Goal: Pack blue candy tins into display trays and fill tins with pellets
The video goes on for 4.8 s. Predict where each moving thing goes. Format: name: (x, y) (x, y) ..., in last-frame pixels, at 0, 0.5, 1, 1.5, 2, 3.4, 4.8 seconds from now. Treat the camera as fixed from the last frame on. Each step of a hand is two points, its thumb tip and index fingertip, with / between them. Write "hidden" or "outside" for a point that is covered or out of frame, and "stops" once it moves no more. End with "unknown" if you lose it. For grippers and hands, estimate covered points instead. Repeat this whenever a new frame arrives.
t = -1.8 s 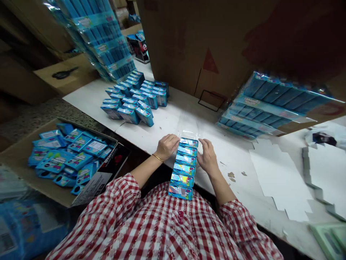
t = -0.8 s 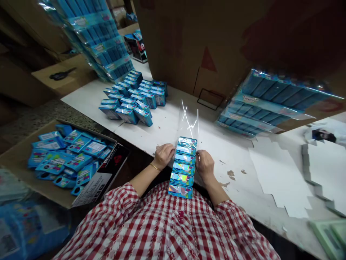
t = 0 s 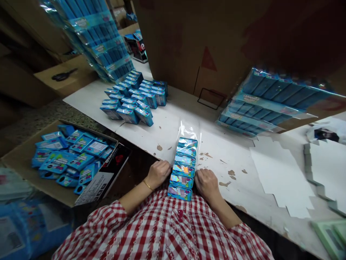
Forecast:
display tray filled with blue candy tins: (183, 168) (184, 166) (183, 170) (182, 170) (176, 145) stops
clear plastic bag: (187, 148) (187, 149) (184, 160) (184, 164) (176, 145) stops
left hand: (171, 167)/(168, 171) (173, 162)/(173, 162) (167, 185)/(170, 186) (168, 184)/(164, 189) (158, 149)/(155, 156) (154, 151)/(154, 149) (154, 135)/(150, 138)
right hand: (197, 173)/(197, 178) (197, 169)/(196, 170) (195, 194)/(192, 191) (199, 192)/(199, 198) (173, 171)/(173, 174) (156, 191)/(147, 186) (202, 143)/(204, 145)

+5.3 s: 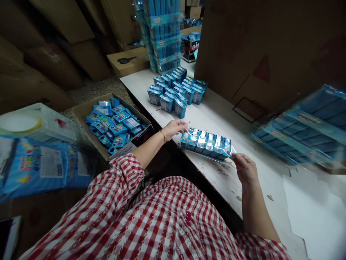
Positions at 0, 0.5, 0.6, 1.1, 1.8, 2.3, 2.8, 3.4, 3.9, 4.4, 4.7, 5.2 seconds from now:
display tray filled with blue candy tins: (207, 144) (206, 142) (204, 144) (203, 146) (202, 145) (210, 146) (211, 144) outside outside outside stops
clear plastic bag: (207, 144) (206, 142) (204, 144) (203, 146) (203, 146) (209, 147) (211, 144) outside outside outside stops
white and blue cardboard tray blank: (318, 215) (318, 215) (318, 215) (318, 215) (318, 215) (318, 215) (318, 215) (318, 215) (318, 215) (262, 195) (231, 163) (216, 163)
left hand: (189, 125)/(187, 126) (190, 139)/(190, 135) (191, 139)/(191, 137) (185, 150)/(186, 145) (181, 147)/(179, 150) (191, 142)/(186, 144) (201, 128)/(195, 130) outside unknown
right hand: (236, 155)/(235, 155) (236, 153)/(236, 153) (236, 152)/(236, 153) (234, 153)/(235, 153) (238, 153)/(227, 157) (245, 161)/(233, 164) (255, 149)/(255, 154) unknown

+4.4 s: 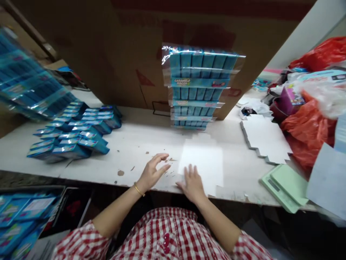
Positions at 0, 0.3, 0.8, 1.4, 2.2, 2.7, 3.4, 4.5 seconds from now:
white and blue cardboard tray blank: (202, 163) (169, 160) (162, 167) (156, 164) (155, 158) (150, 159) (151, 156) (151, 157)
left hand: (168, 163)/(169, 154) (154, 200)/(154, 177) (141, 190)/(149, 188) (150, 187)/(148, 190) (158, 181)/(157, 182) (137, 178)/(142, 172) (143, 188)/(138, 176) (142, 181)/(144, 182)
right hand: (177, 183)/(183, 164) (157, 197)/(156, 173) (174, 198)/(166, 191) (164, 183)/(165, 186) (168, 188)/(157, 183) (160, 182)/(156, 182) (159, 181)/(156, 179) (158, 184)/(151, 175)

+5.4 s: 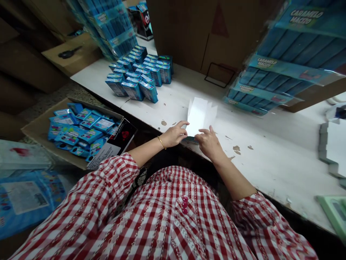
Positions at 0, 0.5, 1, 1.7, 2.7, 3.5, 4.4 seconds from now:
white and blue cardboard tray blank: (200, 119) (202, 122) (197, 120) (189, 120) (192, 121) (184, 144) (188, 149)
left hand: (186, 136)/(187, 137) (187, 134)/(189, 136) (190, 133)/(187, 134) (193, 142)/(193, 142) (184, 125)/(183, 117) (175, 124)/(179, 118) (182, 127)/(186, 127)
right hand: (199, 139)/(194, 140) (214, 135)/(218, 127) (197, 143)/(199, 133) (201, 137)/(199, 132) (192, 146)/(190, 142) (193, 131)/(195, 122) (200, 126)/(197, 117)

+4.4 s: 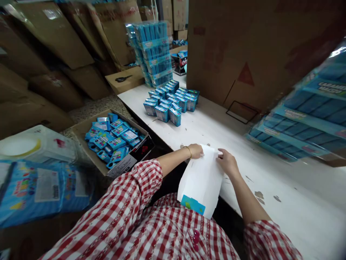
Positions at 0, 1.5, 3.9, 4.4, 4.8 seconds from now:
white and blue cardboard tray blank: (202, 181) (201, 181) (198, 182) (203, 179) (205, 165)
left hand: (200, 156)/(203, 156) (203, 153)/(202, 155) (197, 156)/(198, 152) (192, 213)/(196, 217) (194, 192)/(192, 187)
right hand: (218, 158)/(215, 149) (212, 160)/(210, 154) (204, 157)/(203, 157) (207, 157)/(207, 156) (216, 153)/(220, 150)

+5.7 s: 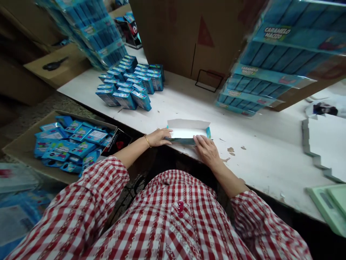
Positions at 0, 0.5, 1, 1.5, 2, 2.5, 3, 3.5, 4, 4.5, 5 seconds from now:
white and blue cardboard tray blank: (188, 133) (188, 132) (191, 145) (195, 133) (194, 134) (181, 117) (176, 97) stops
white cardboard tray blank: (329, 144) (329, 144) (329, 144) (329, 144) (329, 144) (329, 144) outside outside (224, 147) (206, 143) (207, 137)
left hand: (171, 143)/(171, 140) (178, 143)/(177, 143) (182, 144)/(190, 140) (191, 136)/(188, 133) (189, 145)/(183, 144) (177, 111)/(176, 112) (187, 105)/(182, 95) (201, 133)/(200, 130) (200, 140)/(198, 135) (177, 156)/(183, 151) (186, 146)/(186, 148)
right hand: (195, 148)/(192, 137) (193, 144)/(194, 141) (204, 138)/(202, 141) (197, 149)/(199, 138) (198, 143)/(203, 142) (236, 141)/(236, 136) (312, 144)/(325, 152) (330, 153)/(323, 154) (204, 165)/(209, 152) (211, 164)/(206, 161) (209, 157)/(208, 160)

